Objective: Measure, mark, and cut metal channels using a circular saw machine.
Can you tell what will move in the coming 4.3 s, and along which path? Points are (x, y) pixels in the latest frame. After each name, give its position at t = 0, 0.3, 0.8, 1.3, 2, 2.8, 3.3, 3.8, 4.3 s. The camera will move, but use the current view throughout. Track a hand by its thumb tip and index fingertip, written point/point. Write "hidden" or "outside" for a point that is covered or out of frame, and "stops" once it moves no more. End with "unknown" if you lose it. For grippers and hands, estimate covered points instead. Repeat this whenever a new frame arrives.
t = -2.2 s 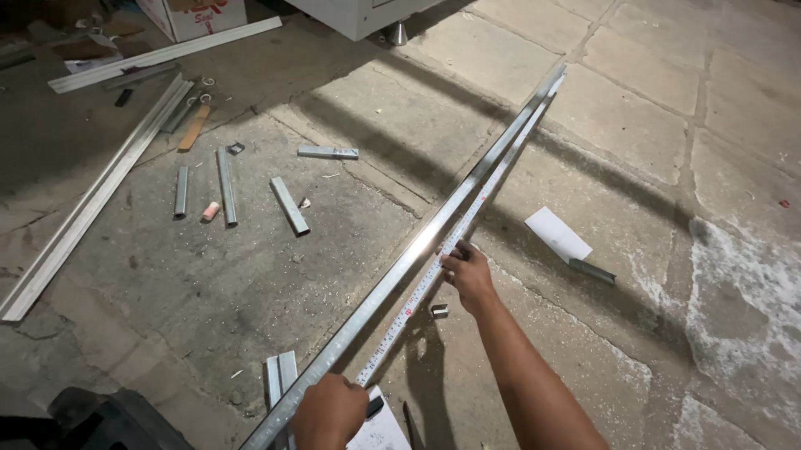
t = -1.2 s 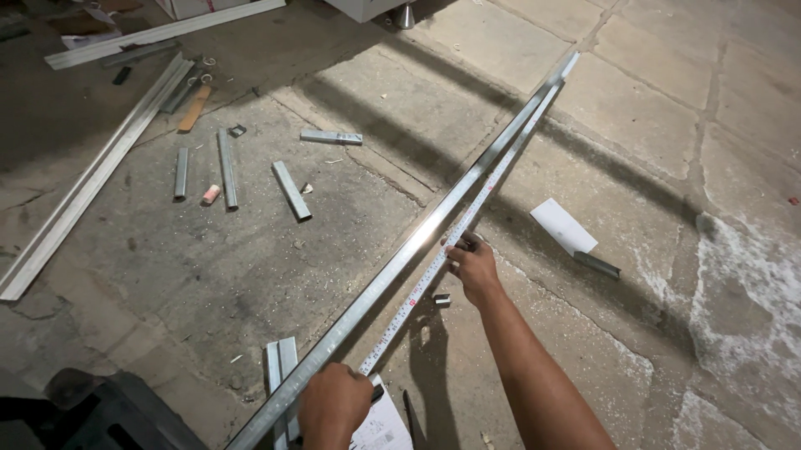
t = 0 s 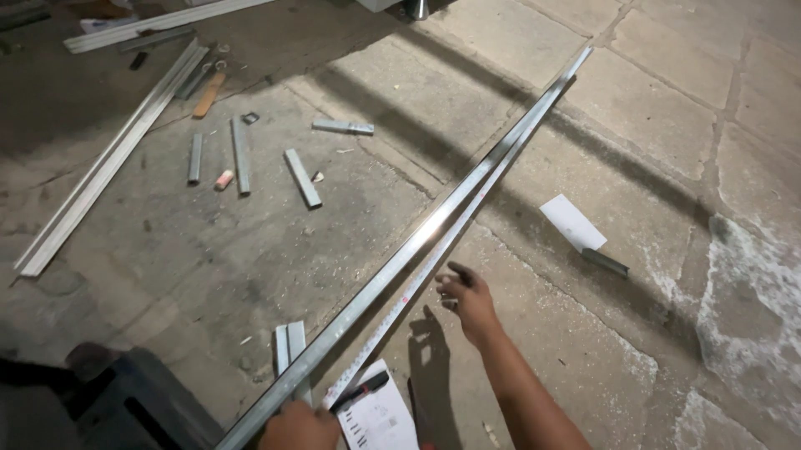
blue tape measure: (313, 421) outside outside outside outside outside outside outside outside
black permanent marker: (360, 390) (360, 390) (360, 390) (345, 367) (402, 379) (446, 368) (430, 424) (398, 400) (273, 395)
black marker cap: (378, 380) (378, 380) (378, 380) (361, 353) (410, 412) outside stops
left hand: (320, 403)/(305, 408) outside outside outside outside outside outside outside outside
right hand: (446, 281)/(449, 264) (418, 338)/(415, 321) (391, 393)/(401, 381) (367, 377)/(351, 354) (410, 399)/(406, 399) (424, 383)/(423, 370) (410, 417)/(413, 417) (379, 394)/(376, 397) (245, 423)/(242, 407)

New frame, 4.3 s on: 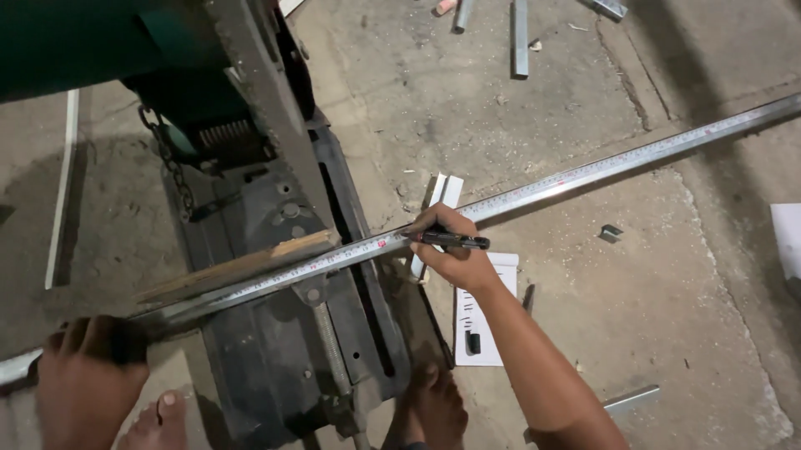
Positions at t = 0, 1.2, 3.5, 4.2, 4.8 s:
blue tape measure: (123, 341) (122, 344) hidden (392, 381) (435, 354)
black permanent marker: (448, 239) (445, 243) (504, 348) (478, 367) (517, 380)
black marker cap: (473, 342) (473, 342) hidden hidden (490, 341)
right hand: (416, 247)/(419, 233) (411, 253)/(420, 244) (479, 338)/(480, 335) (473, 357)/(478, 333) (492, 351)/(512, 336)

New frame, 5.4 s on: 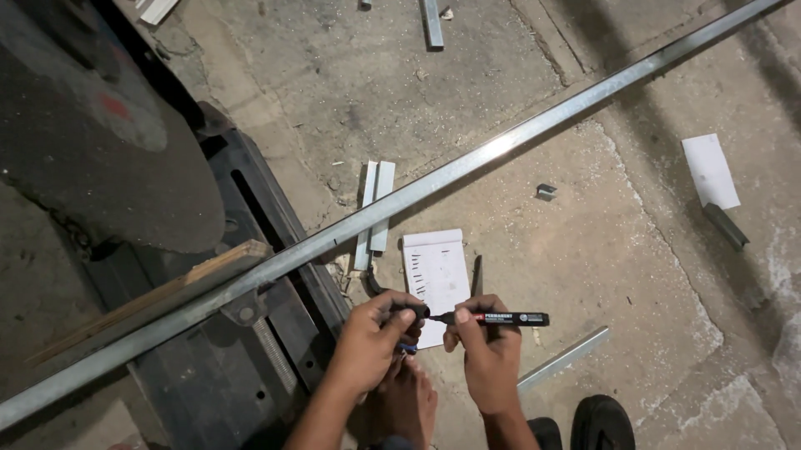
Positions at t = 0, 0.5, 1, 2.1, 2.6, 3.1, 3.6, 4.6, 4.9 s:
long galvanized metal channel: (325, 241) (325, 241) (325, 241) (307, 223) (301, 228) (328, 217) (327, 208) (311, 206) (307, 208)
blue tape measure: (407, 347) (407, 347) (407, 347) (407, 347) (407, 347) (407, 347) (370, 303) (392, 269) (392, 269)
black permanent marker: (494, 319) (493, 317) (483, 317) (431, 296) stops
black marker cap: (417, 311) (421, 314) (429, 318) (420, 334) (420, 334) (420, 334) hidden hidden hidden
left hand: (412, 314)/(420, 308) (418, 315)/(423, 311) (423, 315)/(430, 318) (141, 312)/(134, 312) (146, 307)/(139, 316) (160, 303)/(147, 311) (155, 291)/(148, 299) (130, 299)/(119, 310) (125, 299)/(118, 312)
right hand: (461, 312)/(458, 312) (454, 312)/(457, 315) (451, 313)/(453, 323) (314, 438)/(343, 395) (369, 414)/(369, 388) (371, 379)/(383, 348) (376, 311)/(375, 275) (335, 209)/(319, 182) (330, 213)/(319, 184)

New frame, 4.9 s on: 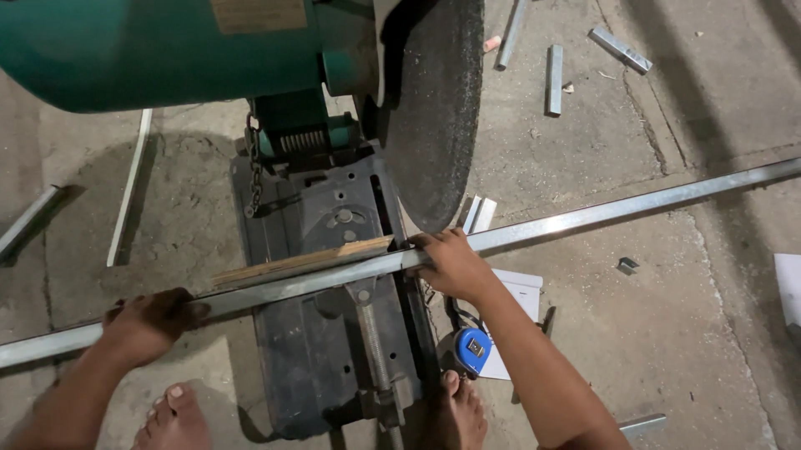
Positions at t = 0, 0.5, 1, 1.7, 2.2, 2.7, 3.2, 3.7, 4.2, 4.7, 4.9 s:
left hand: (203, 306)/(191, 315) (201, 305)/(188, 316) (200, 308)/(187, 318) (197, 311)/(187, 320) (194, 310)/(182, 320) (230, 310)/(231, 285) (267, 298)/(247, 308) (262, 299)/(245, 310) (262, 299)/(244, 305) stops

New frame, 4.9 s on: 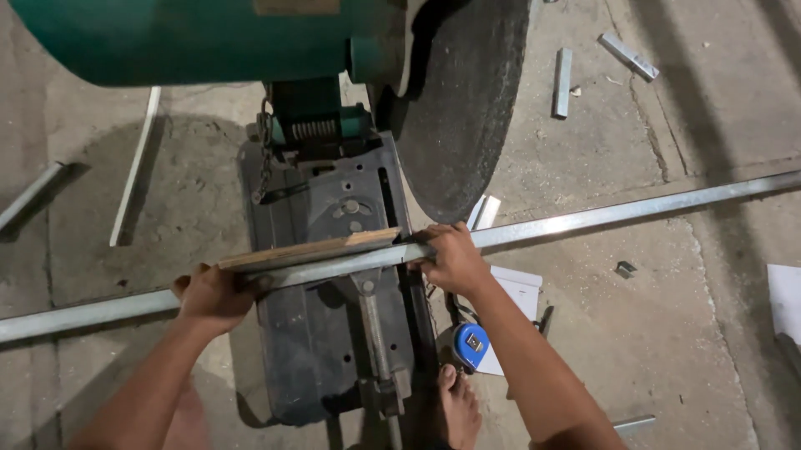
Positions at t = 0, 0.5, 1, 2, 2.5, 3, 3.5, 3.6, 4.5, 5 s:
long galvanized metal channel: (396, 255) (400, 259) (407, 255) (419, 241) (414, 234) (412, 223) (410, 238) (406, 241) (402, 224) (405, 227)
green circular chop saw: (310, 48) (310, 48) (310, 48) (310, 48) (310, 48) (314, 119) (319, 203) (314, 206) (330, 92) (336, 113)
left hand: (267, 285)/(243, 289) (264, 290)/(245, 287) (291, 287)/(261, 290) (296, 264)/(277, 269) (298, 247)/(279, 251) (300, 242)/(279, 246) (288, 239)/(274, 242) (286, 238)/(271, 241) (284, 242)/(259, 232) (283, 244)/(263, 236)
right hand: (417, 266)/(415, 246) (422, 275)/(425, 239) outside/(478, 432) (460, 393)/(468, 368) (454, 372)/(468, 347) unknown

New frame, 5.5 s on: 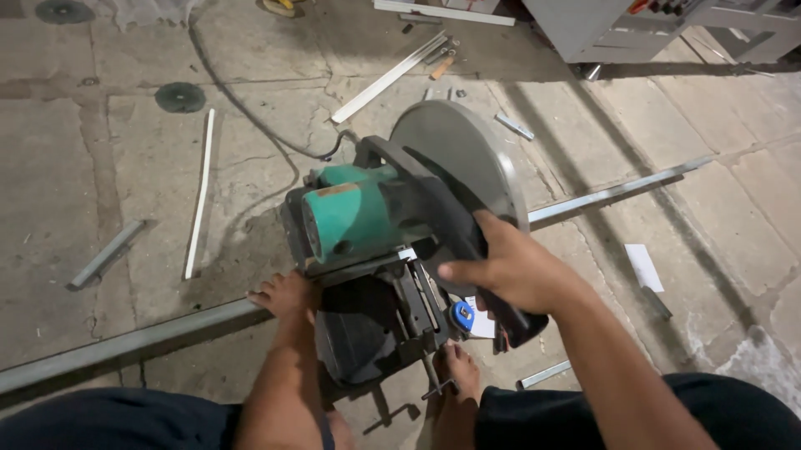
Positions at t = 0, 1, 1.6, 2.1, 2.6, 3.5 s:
long galvanized metal channel: (405, 255) (384, 268) (224, 315) (224, 316) (228, 313) (400, 259)
green circular chop saw: (394, 210) (400, 231) (402, 236) (400, 237) (400, 240) (411, 160)
left hand: (307, 282)/(297, 278) (325, 279)/(287, 276) (321, 281)/(277, 280) (313, 271)/(264, 276) (314, 271)/(265, 275) (326, 275)/(265, 275)
right hand: (440, 272)/(464, 237) (443, 315)/(454, 271) (448, 317)/(459, 283) (453, 319)/(461, 277) (454, 324)/(467, 276) (503, 107)/(503, 91)

